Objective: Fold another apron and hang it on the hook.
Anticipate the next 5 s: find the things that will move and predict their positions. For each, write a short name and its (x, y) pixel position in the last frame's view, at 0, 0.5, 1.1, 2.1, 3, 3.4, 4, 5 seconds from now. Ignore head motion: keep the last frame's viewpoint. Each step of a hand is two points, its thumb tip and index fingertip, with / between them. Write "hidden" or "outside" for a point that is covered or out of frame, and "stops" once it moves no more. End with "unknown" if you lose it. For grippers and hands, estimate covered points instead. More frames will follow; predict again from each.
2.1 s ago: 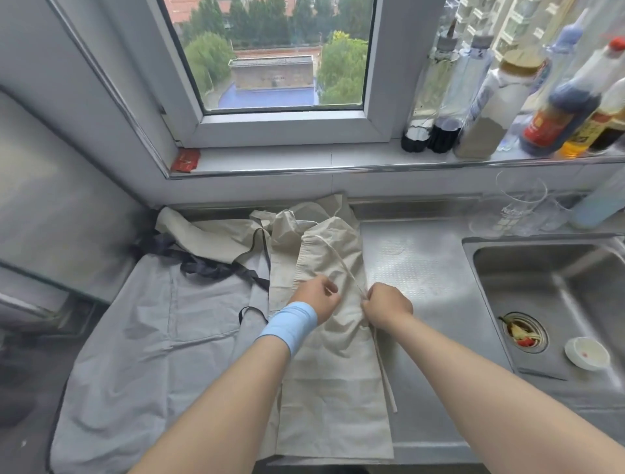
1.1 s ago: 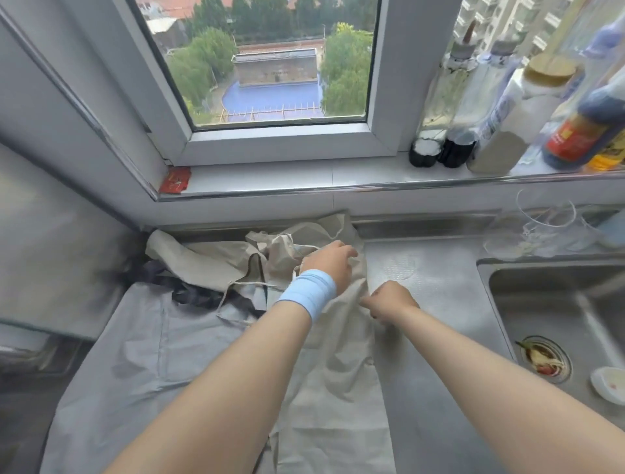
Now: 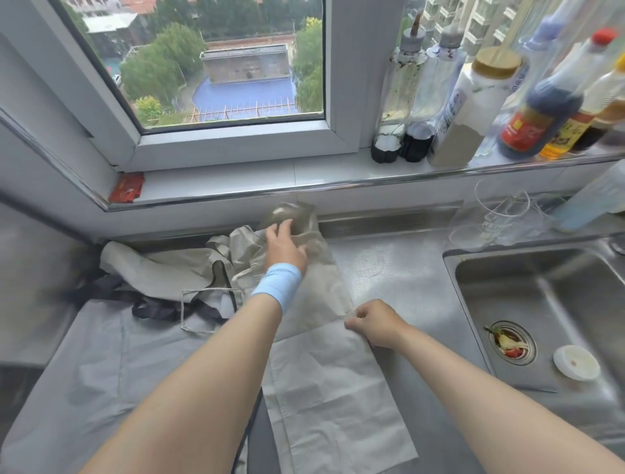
beige COOKING-print apron: (317, 342) (312, 359) (312, 379) (311, 379) (309, 383) (309, 391) (305, 400) (318, 439)
left hand: (300, 245)/(294, 224) (296, 380)/(293, 332) (252, 329)/(255, 304) (287, 340)/(297, 336) (256, 371)/(269, 365) (304, 469)/(306, 406) outside/(318, 466) (270, 451)/(276, 459)
right hand: (346, 323)/(366, 332) (337, 379)/(319, 345) (293, 333)/(271, 324) (298, 307)/(293, 301) (297, 363)/(282, 328) (342, 432)/(331, 413) (334, 470)/(323, 418) (386, 437)/(385, 456)

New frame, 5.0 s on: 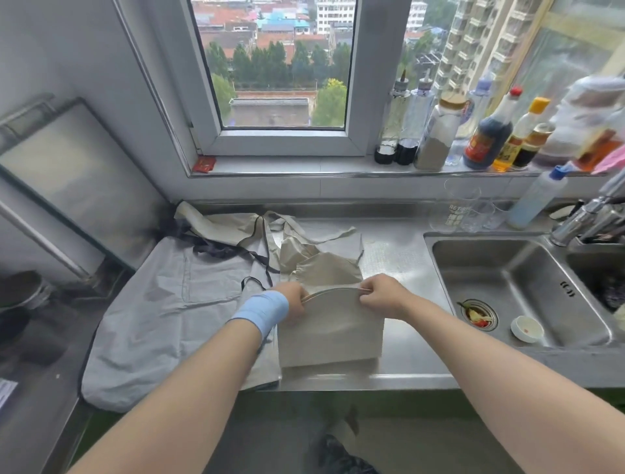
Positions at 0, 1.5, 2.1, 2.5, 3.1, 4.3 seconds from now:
beige COOKING-print apron: (328, 298) (320, 274) (322, 277) (326, 268) (323, 266) (324, 272)
left hand: (296, 307)/(300, 310) (288, 256)/(281, 251) (315, 225)/(320, 222) (345, 208)/(335, 223) (316, 186)/(311, 195) (325, 325)/(324, 305)
right hand: (370, 300)/(369, 306) (288, 214)/(287, 207) (351, 235)/(357, 242) (334, 222)/(337, 225) (347, 258)/(348, 254) (339, 337)/(333, 312)

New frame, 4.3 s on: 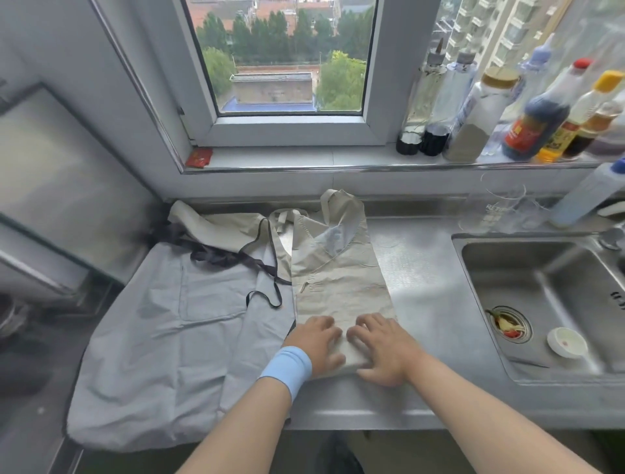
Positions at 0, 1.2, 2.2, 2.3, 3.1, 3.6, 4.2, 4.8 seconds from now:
beige COOKING-print apron: (340, 288) (338, 298) (331, 292) (335, 290) (337, 290) (338, 293) (337, 278) (334, 271)
left hand: (342, 353)/(341, 327) (302, 292)/(304, 278) (289, 266)/(283, 263) (287, 248)/(284, 245) (318, 218)/(321, 199) (316, 296)/(313, 282) (300, 252)/(294, 249) (318, 260)/(312, 235)
right hand: (359, 369)/(351, 336) (368, 288)/(360, 282) (304, 230)/(297, 229) (325, 227)/(315, 224) (348, 210)/(352, 200) (358, 284)/(359, 285) (346, 231)/(352, 230) (337, 225)/(342, 214)

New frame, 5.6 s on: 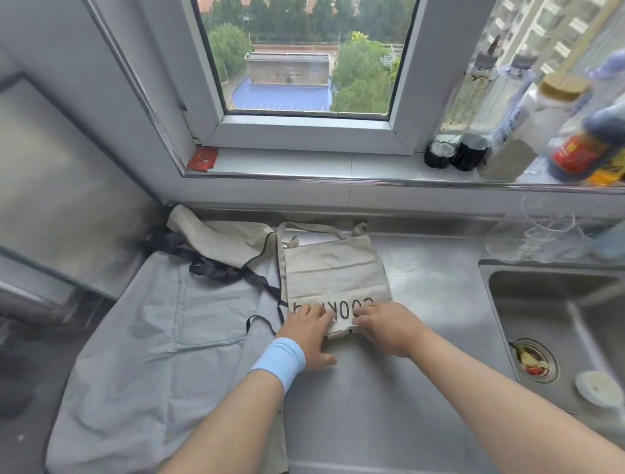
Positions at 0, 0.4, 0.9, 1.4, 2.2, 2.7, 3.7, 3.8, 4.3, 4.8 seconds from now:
beige COOKING-print apron: (335, 285) (343, 332) (344, 314) (346, 303) (338, 303) (339, 292) (343, 306) (344, 308) (342, 320) (348, 318)
left hand: (332, 358)/(332, 317) (324, 370)/(318, 373) (316, 322)/(301, 317) (320, 310)/(327, 286) (315, 311)/(319, 286) (323, 319)/(314, 301) (331, 297)/(322, 302) (332, 305)/(322, 306) (331, 319)/(319, 322) (327, 328)/(332, 332)
right hand: (358, 327)/(365, 329) (350, 383)/(355, 361) (380, 309)/(389, 307) (356, 282)/(367, 277) (362, 300)/(351, 286) (355, 296)/(361, 296) (362, 291)/(365, 291) (363, 298)/(366, 297) (359, 318)/(364, 319) (372, 327)/(363, 325)

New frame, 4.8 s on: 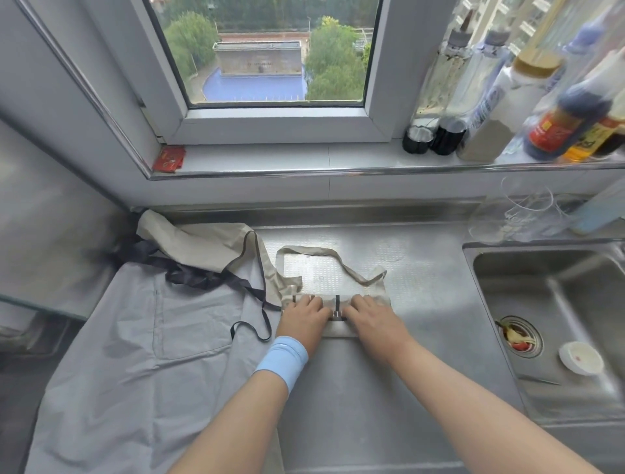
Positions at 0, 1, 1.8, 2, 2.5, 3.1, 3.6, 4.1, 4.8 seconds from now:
beige COOKING-print apron: (336, 316) (338, 309) (328, 307) (319, 300) (231, 303) (112, 412) outside outside hidden
left hand: (315, 327)/(321, 331) (321, 317)/(328, 309) (304, 307)/(308, 305) (289, 312)/(299, 306) (230, 362)/(239, 324) outside/(158, 404) outside/(110, 397) outside unknown
right hand: (361, 323)/(352, 321) (349, 305)/(337, 292) (343, 299)/(344, 297) (342, 300)/(341, 297) (282, 254)/(248, 228) (169, 327)/(151, 297) outside outside outside

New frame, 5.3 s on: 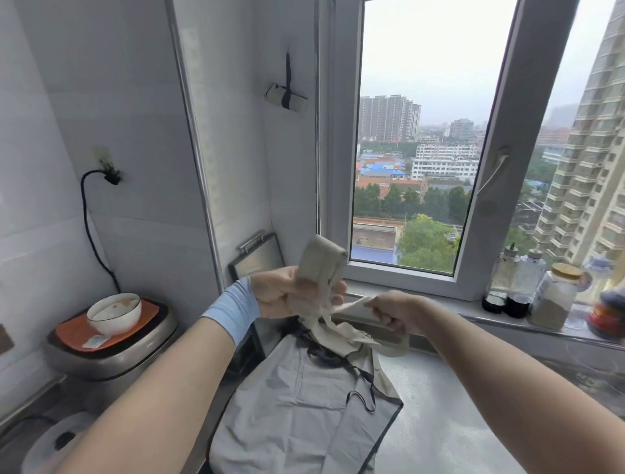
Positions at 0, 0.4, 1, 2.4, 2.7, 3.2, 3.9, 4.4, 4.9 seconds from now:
beige COOKING-print apron: (317, 277) (333, 343) (329, 310) (342, 362) (347, 356) (346, 362) (340, 353) (319, 306) (305, 199)
left hand: (325, 299)/(345, 286) (331, 355)/(328, 350) (323, 328)/(326, 317) (344, 353)/(348, 355) (340, 341)/(344, 344) (341, 340)/(342, 343) (340, 352)/(338, 345) (313, 278)/(313, 288) (295, 176)/(296, 180)
right hand: (370, 307)/(378, 316) (353, 283)/(364, 284) (353, 321)/(354, 323) (349, 347)/(350, 353) (353, 342)/(343, 328) (344, 339)/(346, 343) (338, 315)/(337, 320) (317, 272)/(317, 271) (307, 175)/(305, 181)

